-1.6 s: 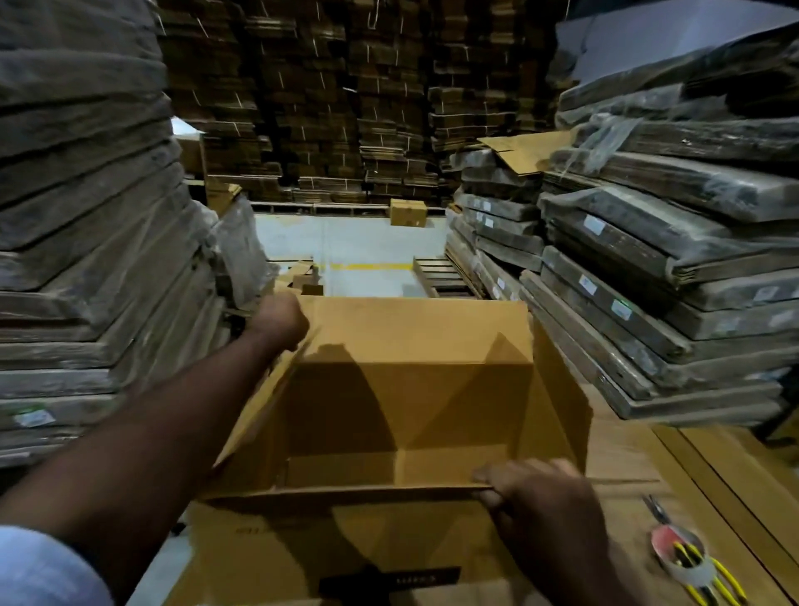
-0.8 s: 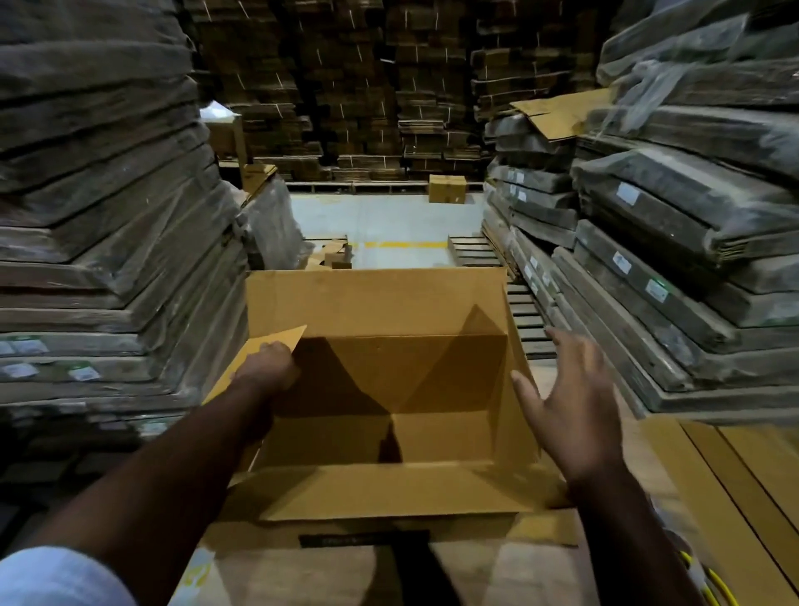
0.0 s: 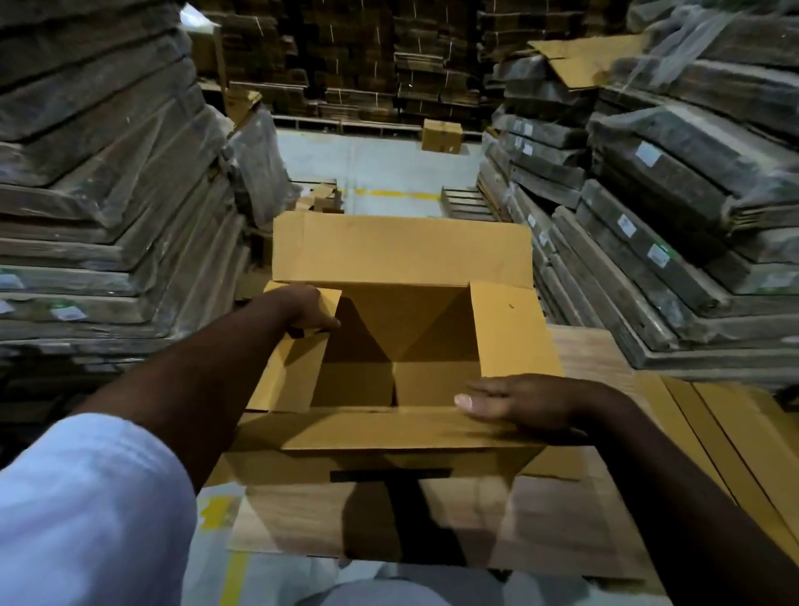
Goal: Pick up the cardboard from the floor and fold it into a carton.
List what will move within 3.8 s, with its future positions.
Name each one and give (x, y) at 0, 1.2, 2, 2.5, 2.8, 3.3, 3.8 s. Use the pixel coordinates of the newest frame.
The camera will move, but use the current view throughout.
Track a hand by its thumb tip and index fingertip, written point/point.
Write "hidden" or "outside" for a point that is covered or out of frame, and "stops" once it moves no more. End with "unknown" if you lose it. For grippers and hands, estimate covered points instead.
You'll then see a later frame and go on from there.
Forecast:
brown cardboard carton: (397, 356) (427, 348) (448, 342) (445, 358) (434, 359) (410, 356) (420, 362)
left hand: (337, 324)/(314, 313) (386, 260)/(375, 214) (431, 243)/(422, 228) (404, 318)/(411, 305) (395, 322)/(402, 298) (391, 325)/(380, 303) (358, 311)/(314, 291)
right hand: (454, 401)/(457, 383) (465, 335)/(475, 345) (471, 331)/(479, 336) (496, 316)/(506, 325) (518, 326)/(550, 316) (501, 331)/(524, 323) (505, 342)/(537, 334)

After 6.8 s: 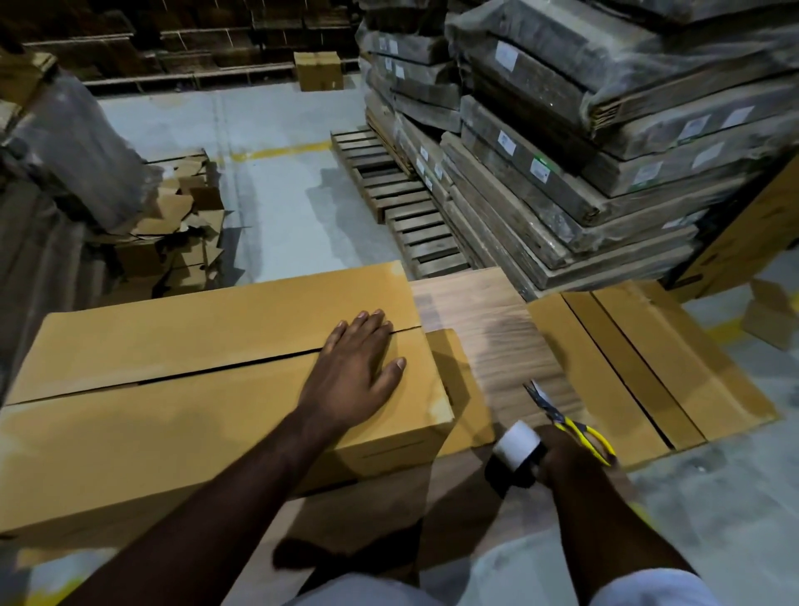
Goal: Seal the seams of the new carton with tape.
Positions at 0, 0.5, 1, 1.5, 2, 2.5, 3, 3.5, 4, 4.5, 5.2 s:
brown cardboard carton: (225, 394) (230, 395) (247, 389) stops
roll of clear tape: hidden (489, 375) (302, 379) (179, 357) (143, 347) (148, 347) (130, 368) (124, 376) (132, 375) (146, 373) (141, 376)
left hand: (399, 358)/(387, 320) (369, 334)/(381, 329) (249, 336)/(259, 341) (91, 333)/(115, 338) (61, 363)/(66, 354) (68, 368)/(69, 366) (4, 381)/(24, 382) outside outside/(8, 397) (4, 400)/(17, 396) (14, 403)/(14, 414)

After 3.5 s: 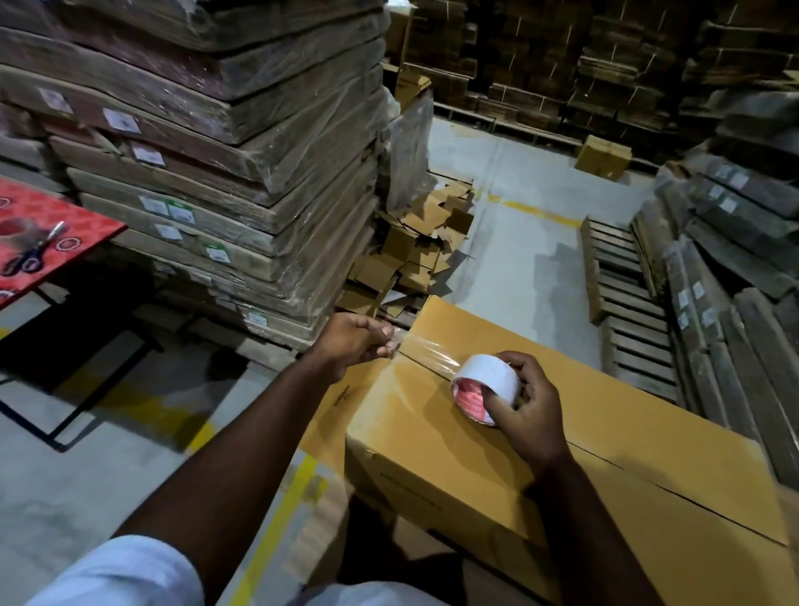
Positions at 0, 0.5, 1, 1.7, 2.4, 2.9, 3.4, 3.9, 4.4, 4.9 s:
brown cardboard carton: (562, 462) (562, 462) (562, 462) (562, 462) (562, 462) (571, 473) (574, 473) (565, 469) (557, 465) (558, 471)
roll of clear tape: (484, 389) (483, 387) (485, 390) (482, 389) (484, 390) (485, 388) (532, 404) (582, 422) (614, 444) (640, 455)
left hand: (388, 333)/(389, 337) (389, 336)/(391, 340) (388, 342)/(393, 343) (393, 348)/(390, 356) (395, 369)/(379, 356) (471, 421)/(453, 344) (515, 444)/(490, 361) (529, 442)/(497, 364) (563, 464)/(530, 383) (600, 476)/(558, 395)
right hand: (479, 393)/(496, 358) (482, 403)/(496, 373) (479, 404)/(499, 374) (479, 403)/(500, 373) (477, 401)/(497, 373) (480, 399)/(497, 350) (531, 419)/(552, 381) (578, 433)/(593, 387) (622, 458)/(623, 409) (650, 474)/(648, 431)

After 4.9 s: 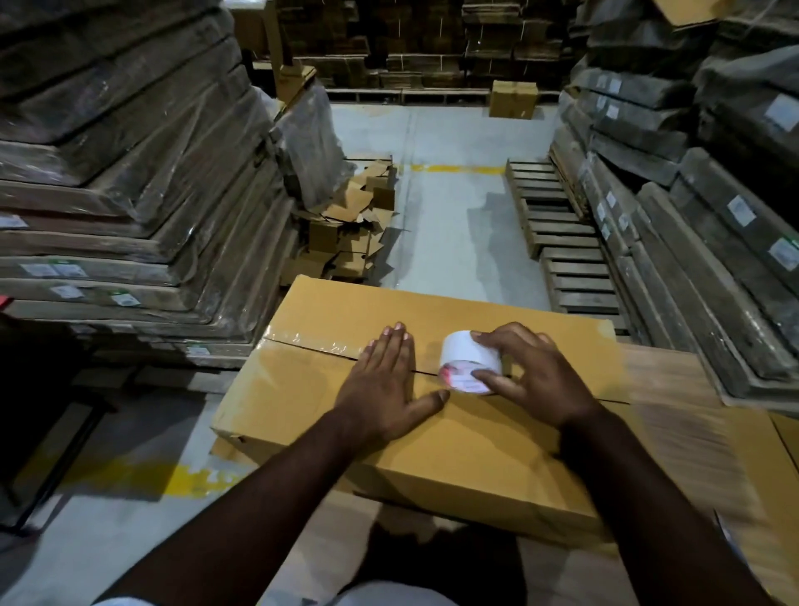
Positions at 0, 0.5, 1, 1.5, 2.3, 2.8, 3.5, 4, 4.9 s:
brown cardboard carton: (431, 400) (428, 398) (414, 391) (418, 391) (457, 406) (471, 404) (477, 400) stops
roll of clear tape: (471, 361) (490, 363) (521, 363) (590, 377) (637, 383) (697, 412) (653, 426) (665, 427) (677, 422)
left hand: (444, 391)/(408, 330) (491, 405)/(451, 338) (492, 405)/(457, 339) (502, 410)/(470, 343) (617, 440)/(554, 363) (672, 465)/(592, 372) (678, 445)/(650, 385) (667, 405)/(628, 350) (642, 383)/(624, 342)
right hand: (479, 375)/(476, 337) (501, 379)/(498, 327) (535, 373)/(518, 323) (600, 394)/(583, 339) (654, 393)/(633, 361) (727, 419)/(681, 385) (668, 422)/(651, 413) (664, 409)/(670, 396) (655, 448)/(633, 406)

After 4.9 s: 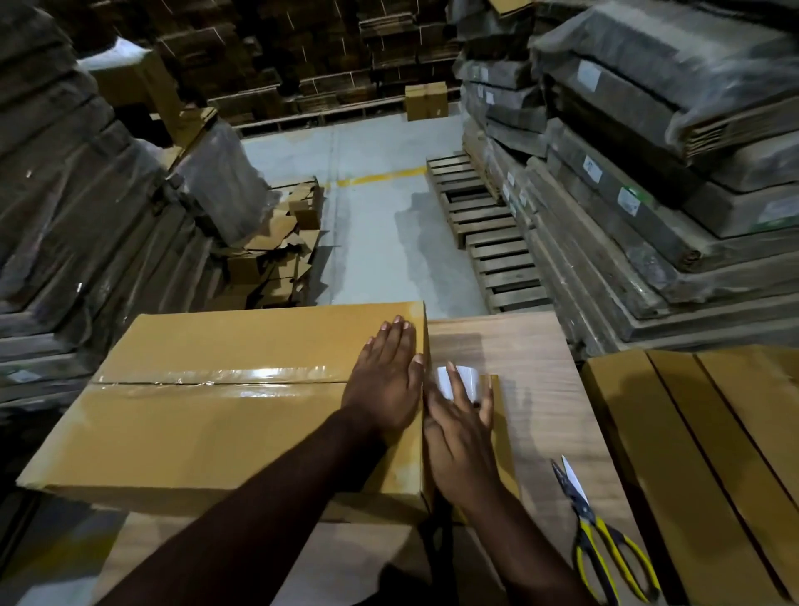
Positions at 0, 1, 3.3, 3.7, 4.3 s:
brown cardboard carton: (243, 406) (239, 401) (279, 401) stops
yellow-handled scissors: (602, 531) (602, 531) hidden (458, 478) (451, 447)
left hand: (417, 355)/(408, 319) (423, 348)/(409, 317) (466, 371)/(464, 372) (473, 364)/(471, 362) (473, 372)/(472, 370)
right hand: (434, 412)/(424, 377) (429, 384)/(454, 356) unknown

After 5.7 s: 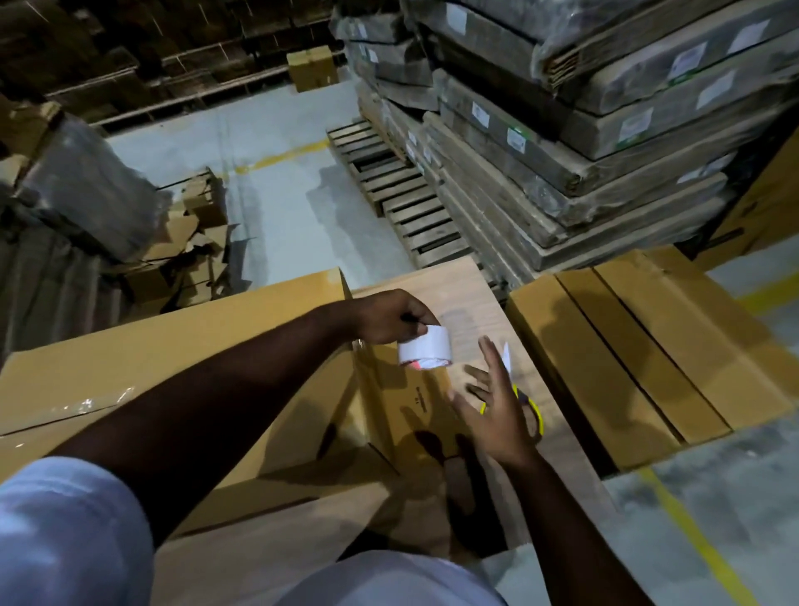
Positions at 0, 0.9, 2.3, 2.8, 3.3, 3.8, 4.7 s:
brown cardboard carton: (187, 406) (168, 417) (181, 419) stops
roll of clear tape: (424, 347) (425, 356) (330, 357) (312, 354) (324, 361) (321, 366) (347, 369)
left hand: (419, 326)/(432, 328) (358, 330)/(325, 284) (284, 328)/(288, 336) (266, 338)/(269, 328) (276, 341)/(273, 344) (278, 285)/(281, 292) (306, 244)/(310, 246)
right hand: (451, 391)/(475, 345) (440, 370)/(451, 340) (361, 389)/(357, 345) (330, 387)/(349, 336) (312, 384)/(326, 329) (293, 389)/(315, 375) (327, 369)/(325, 376)

